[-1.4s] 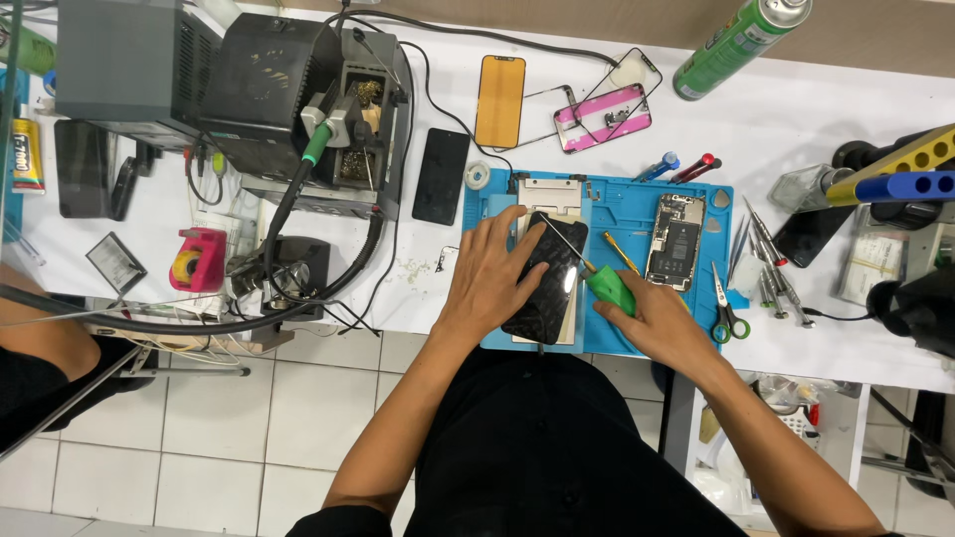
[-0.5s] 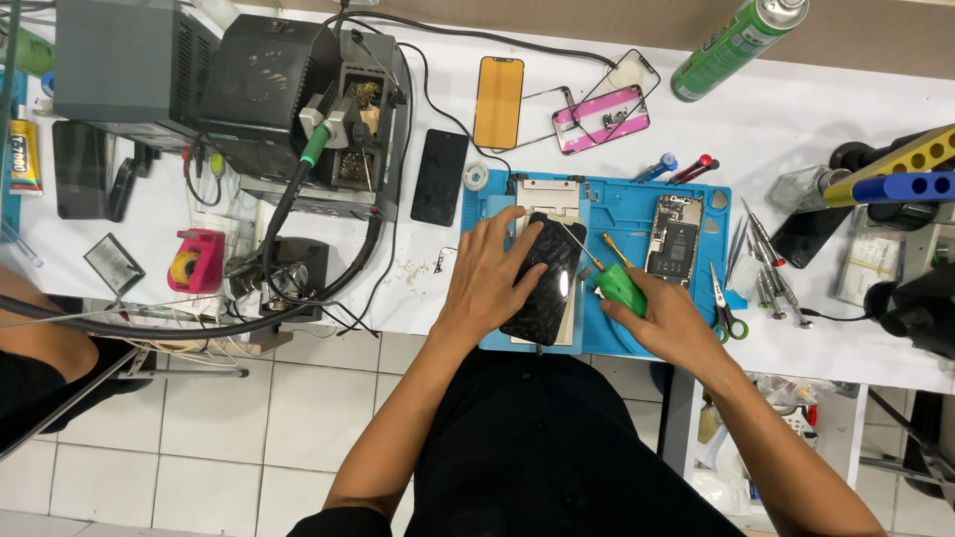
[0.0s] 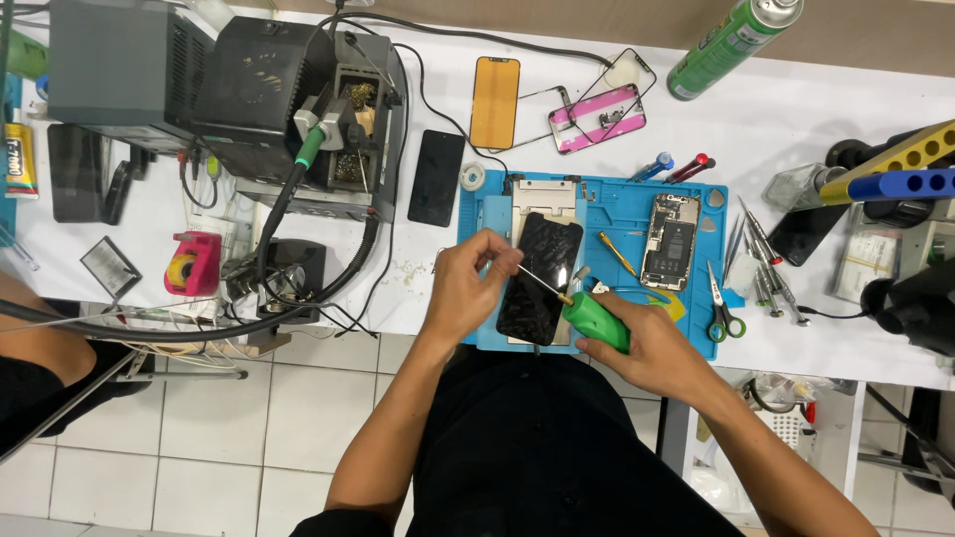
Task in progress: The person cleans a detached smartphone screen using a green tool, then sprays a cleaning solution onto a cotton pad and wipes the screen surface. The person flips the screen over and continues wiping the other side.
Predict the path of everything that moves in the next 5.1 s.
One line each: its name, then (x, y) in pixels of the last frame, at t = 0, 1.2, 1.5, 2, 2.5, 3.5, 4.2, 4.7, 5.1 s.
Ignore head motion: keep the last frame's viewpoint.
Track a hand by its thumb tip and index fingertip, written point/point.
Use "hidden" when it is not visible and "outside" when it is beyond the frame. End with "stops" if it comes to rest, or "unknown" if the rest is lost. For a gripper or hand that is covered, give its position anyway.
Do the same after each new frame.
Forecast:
green-handled rotary tool: (594, 319) (596, 289) stops
left hand: (527, 258)/(519, 270) (530, 274)/(530, 242) (547, 286)/(542, 241) (548, 284)/(540, 240) (547, 284)/(540, 240) (404, 275)/(397, 280) (536, 270)/(538, 238) stops
right hand: (585, 352)/(580, 317) (604, 321)/(607, 302) (603, 317)/(606, 298) (605, 318)/(607, 298) (602, 321)/(607, 300) (605, 330)/(612, 310) (597, 323)/(604, 309) (602, 321)/(609, 303) (606, 324)/(612, 310)

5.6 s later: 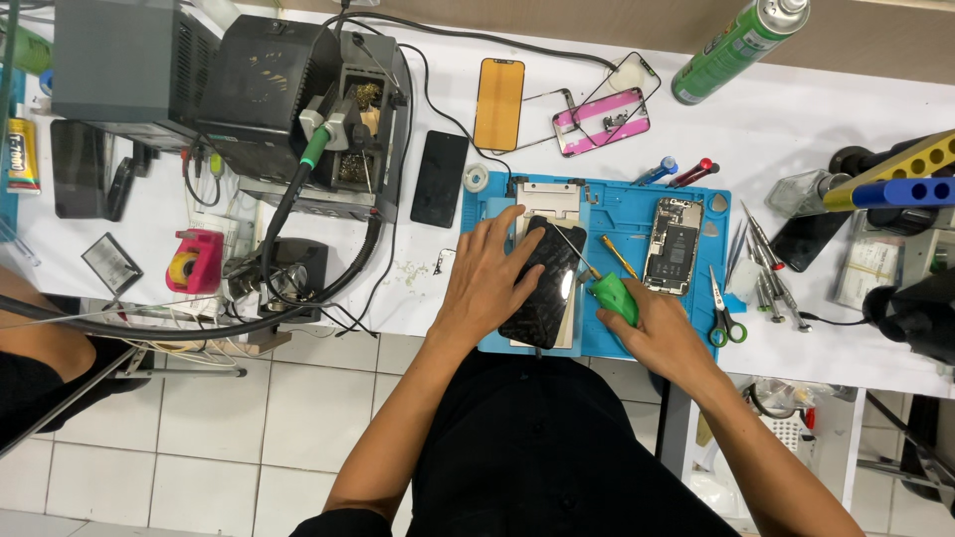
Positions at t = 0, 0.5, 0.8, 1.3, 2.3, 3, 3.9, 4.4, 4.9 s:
green-handled rotary tool: (615, 297) (669, 300) (747, 310) (735, 318) (722, 244) (726, 280) stops
small plastic bag of cotton: hidden hidden hidden (776, 468) (776, 468) (776, 468) (794, 481) (860, 528) (826, 517)
left hand: (541, 272)/(543, 239) (515, 238)/(511, 199) (489, 227)/(482, 216) (561, 235)/(567, 222) (598, 273)/(604, 267) (602, 363)/(584, 391) (852, 534)/(813, 529) outside (873, 522)/(878, 524)
right hand: (609, 326)/(615, 313) (647, 316)/(655, 300) (735, 304)/(741, 303) (721, 317)/(747, 319) (704, 260)/(736, 259) (687, 439)/(708, 442) (783, 475)/(823, 508) (827, 521)/outside (817, 527)/outside

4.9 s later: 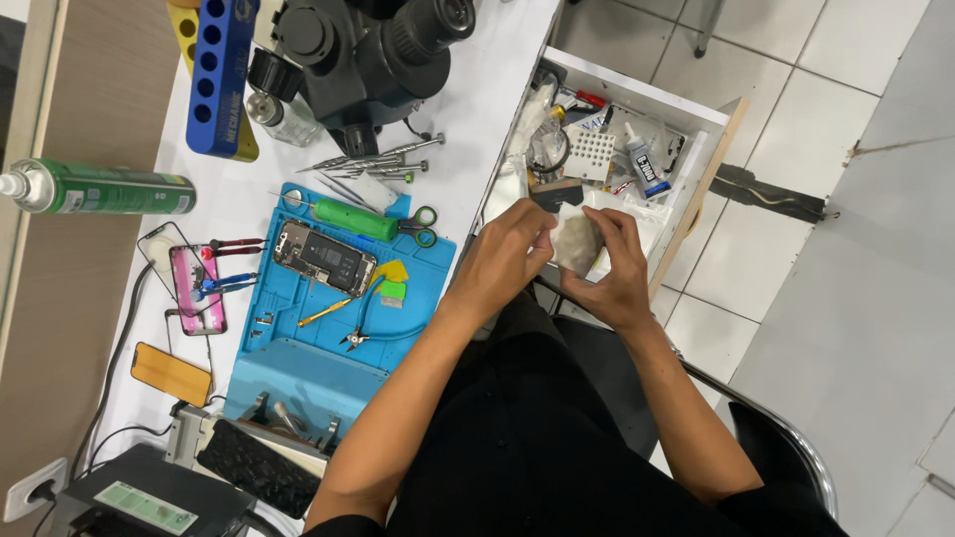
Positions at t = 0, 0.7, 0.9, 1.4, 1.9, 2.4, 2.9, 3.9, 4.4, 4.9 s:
green spray can: (104, 189) (104, 189) (104, 189) (104, 189) (104, 189) (104, 189) (104, 189) (104, 189) (107, 179) (82, 177)
small plastic bag of cotton: (576, 240) (555, 241) (559, 238) (557, 232) (590, 210) (579, 201) (579, 201) hidden hidden hidden
small white cotton pad: hidden hidden hidden hidden (494, 200) (432, 333) (340, 423) (101, 529) outside outside
white drawer with wooden front: (609, 172) (609, 172) (609, 172) (609, 172) (609, 172) (603, 181) (563, 160) hidden hidden hidden
left hand: (548, 241)/(555, 232) (528, 241)/(538, 232) (541, 247)/(538, 227) (536, 224)/(540, 224) (491, 219)/(489, 198) (458, 351)/(438, 343) (351, 439)/(361, 420) outside/(97, 518) outside outside
right hand: (570, 267)/(588, 215) (549, 272)/(566, 219) (557, 271)/(569, 216) (553, 271)/(572, 216) (582, 240)/(617, 200) (603, 261)/(671, 268) (517, 291)/(545, 264) (194, 288)/(176, 259) (22, 238)/outside outside

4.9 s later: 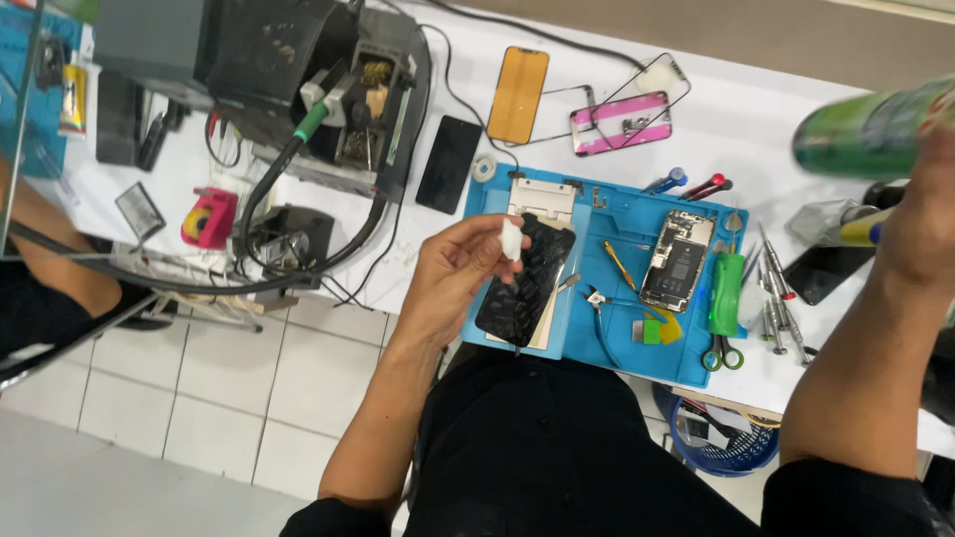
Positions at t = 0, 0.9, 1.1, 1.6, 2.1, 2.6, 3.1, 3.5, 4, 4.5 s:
green spray can: (880, 131) (655, 353) (653, 352) (659, 358) (642, 361) (769, 312) (771, 119) (727, 138) stops
small white cotton pad: (510, 239) (568, 242) (562, 244) (568, 255) (550, 262) (542, 256) (537, 265) (516, 255) (554, 250) (553, 257)
left hand: (503, 250)/(518, 234) (557, 250)/(577, 242) (551, 252)/(570, 241) (559, 261)/(578, 251) (540, 269)/(558, 256) (538, 267)/(552, 252) (532, 281)/(540, 262) (517, 267)/(521, 250) (556, 259)/(561, 245) (499, 294)/(495, 276)
right hand: (946, 135)/(945, 111) (596, 353)/(627, 284) (592, 353)/(623, 284) (601, 362)/(629, 297) (586, 369)/(610, 303) (745, 327)/(892, 239) (750, 112)/(844, 71) (705, 138)/(785, 109) (592, 245)/(579, 235) (554, 273)/(559, 265)

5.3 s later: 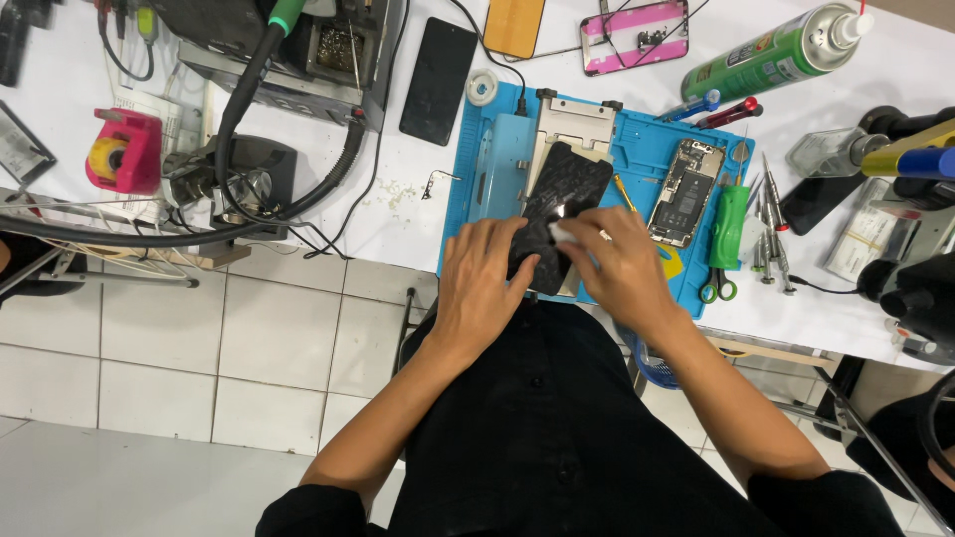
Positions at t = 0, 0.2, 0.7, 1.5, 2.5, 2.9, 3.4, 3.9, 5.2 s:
small white cotton pad: (561, 231) (578, 190) (555, 249) (551, 272) (553, 276) (563, 258) (590, 198) (545, 254) (584, 183)
left hand: (537, 262)/(525, 228) (530, 261)/(520, 225) (526, 252)/(515, 236) (523, 250)/(513, 244) (522, 250)/(511, 243) (524, 251)/(512, 246) (524, 252)/(510, 250) stops
right hand: (565, 248)/(562, 235) (580, 209)/(580, 192) (561, 268)/(555, 253) (558, 286)/(554, 278) (560, 292)/(555, 281) (568, 275)/(561, 261) (592, 217)/(589, 201) (554, 273)/(546, 261) (590, 200)/(581, 181)

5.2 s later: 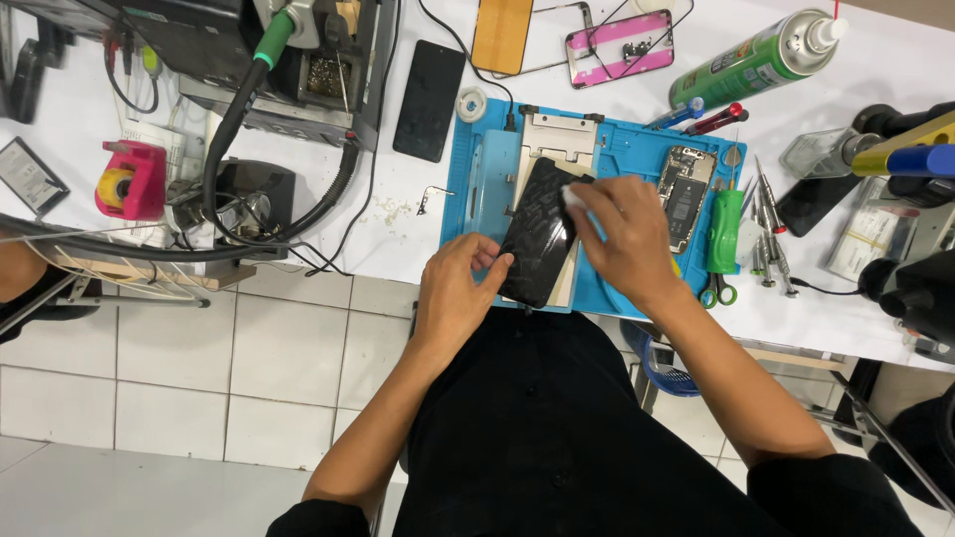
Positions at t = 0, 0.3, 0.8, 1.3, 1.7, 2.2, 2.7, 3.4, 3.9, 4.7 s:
small white cotton pad: (571, 195) (541, 229) (569, 194) (527, 243) (535, 223) (566, 188) (529, 228) (543, 237) (580, 189) (545, 238)
right hand: (578, 212)/(568, 194) (553, 246)/(545, 231) (574, 212)/(569, 195) (532, 262)/(527, 246) (541, 239)/(537, 224) (569, 204)/(565, 188) (534, 247)/(525, 234) (549, 255)/(542, 240) (587, 210)/(581, 193) (552, 257)/(546, 244)

